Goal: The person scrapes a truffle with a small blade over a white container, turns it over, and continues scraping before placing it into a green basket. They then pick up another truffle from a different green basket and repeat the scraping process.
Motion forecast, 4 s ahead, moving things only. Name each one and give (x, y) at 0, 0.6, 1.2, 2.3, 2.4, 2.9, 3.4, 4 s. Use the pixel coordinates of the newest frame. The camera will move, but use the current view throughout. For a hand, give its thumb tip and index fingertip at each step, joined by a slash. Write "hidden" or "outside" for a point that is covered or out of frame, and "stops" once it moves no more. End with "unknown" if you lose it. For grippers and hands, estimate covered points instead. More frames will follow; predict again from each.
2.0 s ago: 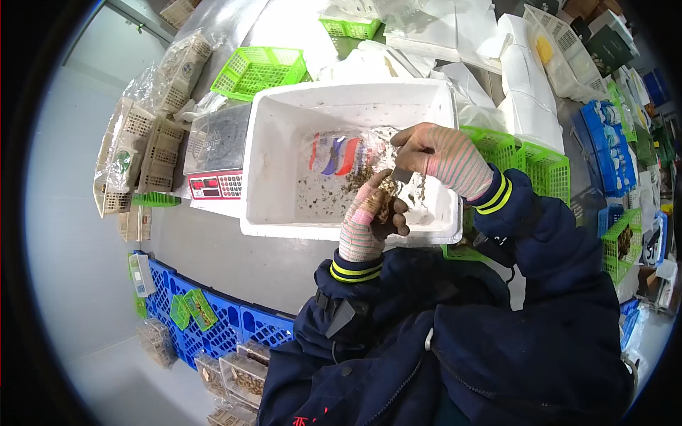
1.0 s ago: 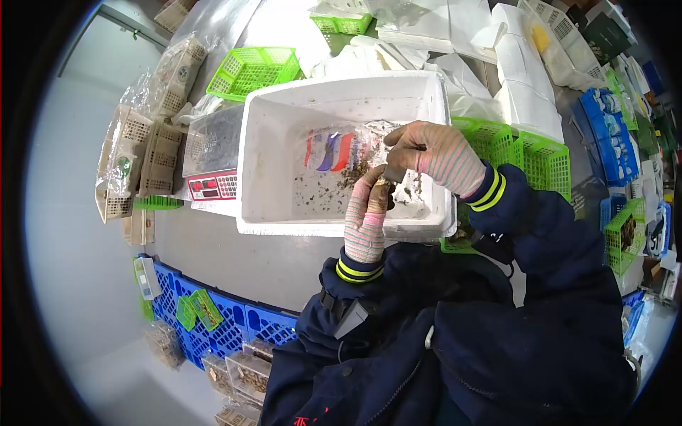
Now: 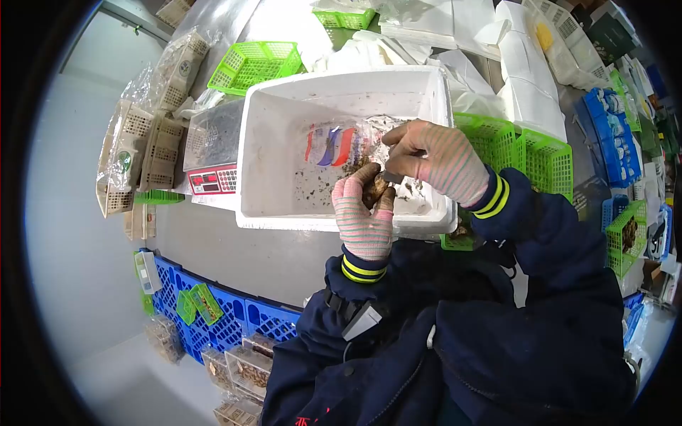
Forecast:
small metal blade: (393, 177) (393, 176) (396, 165) (427, 165) (448, 208) (553, 221) (557, 216) (491, 193)
brown truffle: (375, 189) (371, 192) (369, 193) (381, 193) (417, 201) (548, 222) hidden hidden
brown truffle: hidden hidden hidden hidden hidden (500, 224) (504, 216) (459, 194)
left hand: (390, 194)/(375, 170) (381, 192)/(364, 166) (375, 193)/(358, 168) (394, 201)/(378, 180) (430, 208)/(400, 165) (496, 235)/(499, 211) (510, 217)/(503, 207) (455, 203)/(448, 175)
right hand: (394, 160)/(398, 149) (390, 164)/(395, 156) (390, 156)/(396, 151) (429, 155)/(427, 151) (451, 192)/(441, 189) (565, 216)/(558, 216) (566, 207)/(557, 207) (502, 175)/(488, 181)

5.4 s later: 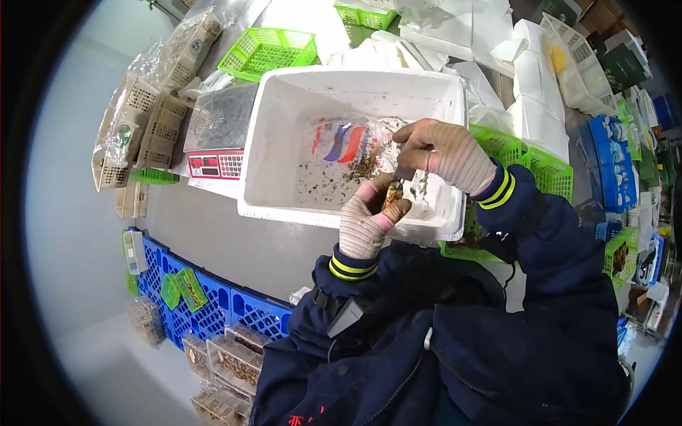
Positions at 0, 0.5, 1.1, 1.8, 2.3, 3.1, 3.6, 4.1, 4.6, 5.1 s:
small metal blade: (405, 171) (416, 165) (422, 184) (422, 191) (426, 189) (436, 180) (503, 253) (567, 235) (543, 212) (420, 176)
brown truffle: (392, 196) (399, 196) (410, 209) (408, 214) (407, 215) (418, 208) (490, 248) hidden hidden hidden
brown truffle: hidden hidden hidden hidden hidden hidden hidden (476, 243) (519, 224) (391, 196)
left hand: (409, 205)/(398, 177) (406, 196)/(402, 175) (404, 205)/(408, 180) (391, 201)/(405, 178) (388, 197)/(407, 184) (418, 202)/(417, 181) (492, 250)/(477, 213) (467, 242)/(474, 232) (515, 226)/(514, 215) (408, 203)/(392, 172)
right hand: (402, 168)/(406, 160) (414, 161)/(419, 156) (420, 174)/(426, 169) (422, 182)/(424, 172) (428, 181)/(428, 172) (437, 181)/(440, 173) (507, 233)/(492, 237) (577, 231)/(570, 230) (550, 201)/(541, 201) (420, 168)/(420, 156)

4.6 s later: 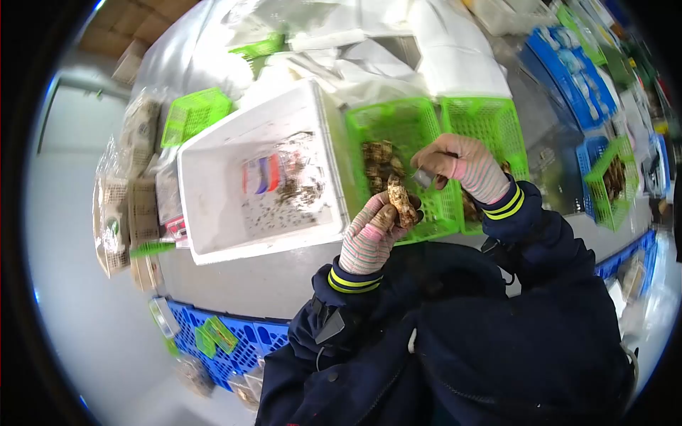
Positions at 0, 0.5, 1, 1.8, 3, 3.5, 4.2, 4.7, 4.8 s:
small metal blade: (424, 177) (255, 203) (242, 201) (251, 196) stops
brown truffle: (402, 201) (257, 223) (255, 218) (262, 212) stops
left hand: (386, 207)/(399, 191) (265, 225)/(252, 203) (256, 217)/(246, 196) (264, 216)/(257, 195) (253, 219)/(257, 195) (256, 223)/(255, 197) (272, 212)/(253, 193) (267, 215)/(249, 197) (267, 216)/(250, 199)
right hand: (425, 161)/(422, 163) (246, 199)/(254, 185) (237, 192)/(241, 181) (248, 187)/(252, 180) (246, 190)/(254, 182) (244, 186)/(255, 177) (245, 196)/(257, 184) (250, 194)/(256, 188) (244, 193)/(257, 181)

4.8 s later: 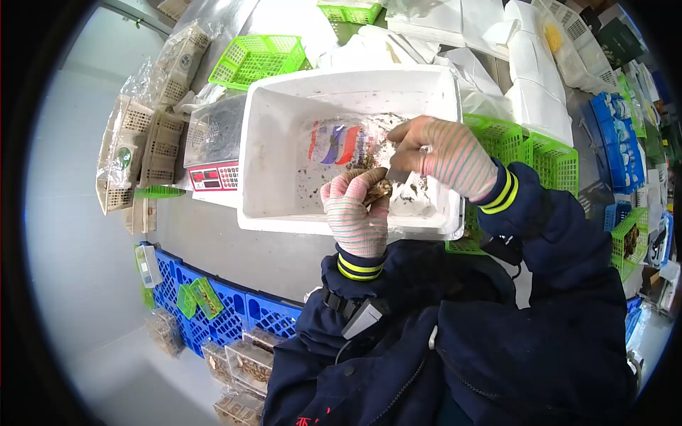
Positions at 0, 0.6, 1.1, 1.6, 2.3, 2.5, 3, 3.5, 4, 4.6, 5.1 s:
small metal blade: (399, 175) (403, 175) (401, 174) (399, 178) (433, 154) (482, 231) (560, 230) (589, 224) (572, 207) (452, 193) (360, 166)
brown truffle: (378, 190) (374, 193) (377, 193) (377, 190) (395, 187) (462, 223) (550, 224) hidden hidden hidden hidden
brown truffle: hidden hidden hidden hidden hidden hidden hidden hidden (493, 186) (433, 215) (347, 202)
left hand: (384, 196)/(379, 171) (389, 191)/(378, 167) (395, 197)/(375, 165) (389, 194)/(372, 159) (392, 197)/(388, 170) (471, 234)/(444, 183) (504, 240)/(507, 217) (480, 187)/(476, 172) (495, 199)/(488, 184) (437, 222)/(434, 177) (322, 193)/(356, 163)
right hand: (396, 164)/(404, 154) (401, 158)/(406, 145) (402, 158)/(410, 152) (396, 172)/(405, 161) (434, 137)/(433, 139) (484, 217)/(475, 217) (562, 224)/(560, 218) (599, 219)/(591, 217) (579, 199)/(572, 199) (455, 184)/(458, 175) (359, 163)/(367, 154)

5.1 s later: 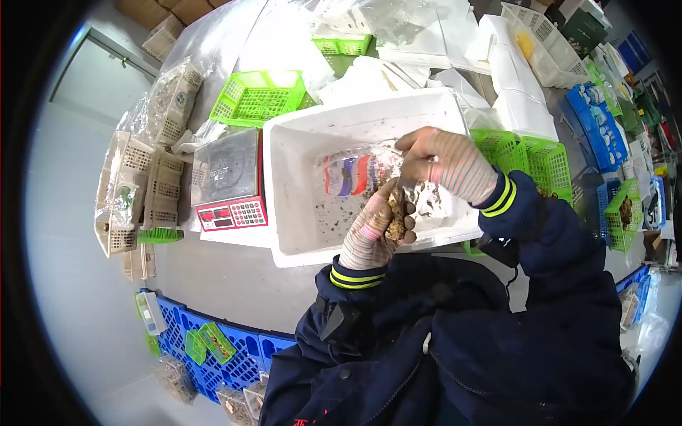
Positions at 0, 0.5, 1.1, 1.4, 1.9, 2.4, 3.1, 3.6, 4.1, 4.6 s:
small metal blade: (407, 181) (398, 178) (401, 188) (404, 181) (416, 175) (423, 186) (418, 185) (421, 176) (421, 180) (418, 176)
brown truffle: (396, 215) (387, 209) (390, 215) (391, 211) (402, 211) (404, 207) (395, 196) (399, 196) (397, 195) (394, 191)
left hand: (379, 208)/(395, 181) (392, 212)/(387, 176) (378, 200)/(388, 177) (377, 196)/(394, 176) (391, 196)/(407, 176) (409, 203)/(410, 178) (409, 208)/(391, 170) (415, 205)/(391, 169) (412, 207)/(386, 169) (393, 194)/(396, 174)
right hand: (408, 178)/(410, 170) (397, 171)/(402, 164) (402, 174)/(404, 167) (406, 175)/(405, 167) (415, 169)/(417, 162) (423, 176)/(424, 168) (422, 173)/(421, 168) (419, 165)/(424, 158) (422, 170)/(424, 165) (416, 166)/(420, 167)

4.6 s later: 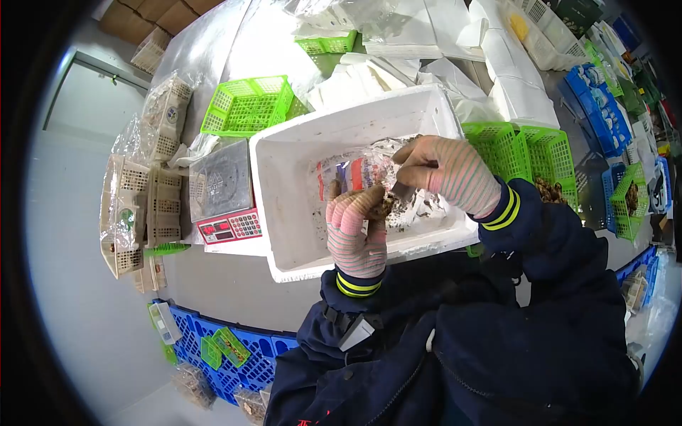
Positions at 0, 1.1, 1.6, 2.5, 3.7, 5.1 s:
small metal blade: (403, 191) (410, 194) (506, 256) (577, 192) (387, 211) (399, 206)
brown truffle: (378, 209) (378, 229) (497, 251) hidden hidden hidden
brown truffle: hidden hidden hidden (492, 203) (373, 229) (385, 220)
left hand: (379, 210)/(378, 193) (396, 235)/(363, 208) (507, 264)/(484, 210) (496, 206)/(489, 190) (372, 234)/(373, 205) (388, 221)/(388, 196)
right hand: (400, 182)/(406, 179) (408, 185)/(407, 177) (509, 243)/(500, 243) (583, 184)/(574, 187) (381, 205)/(379, 196) (391, 194)/(390, 183)

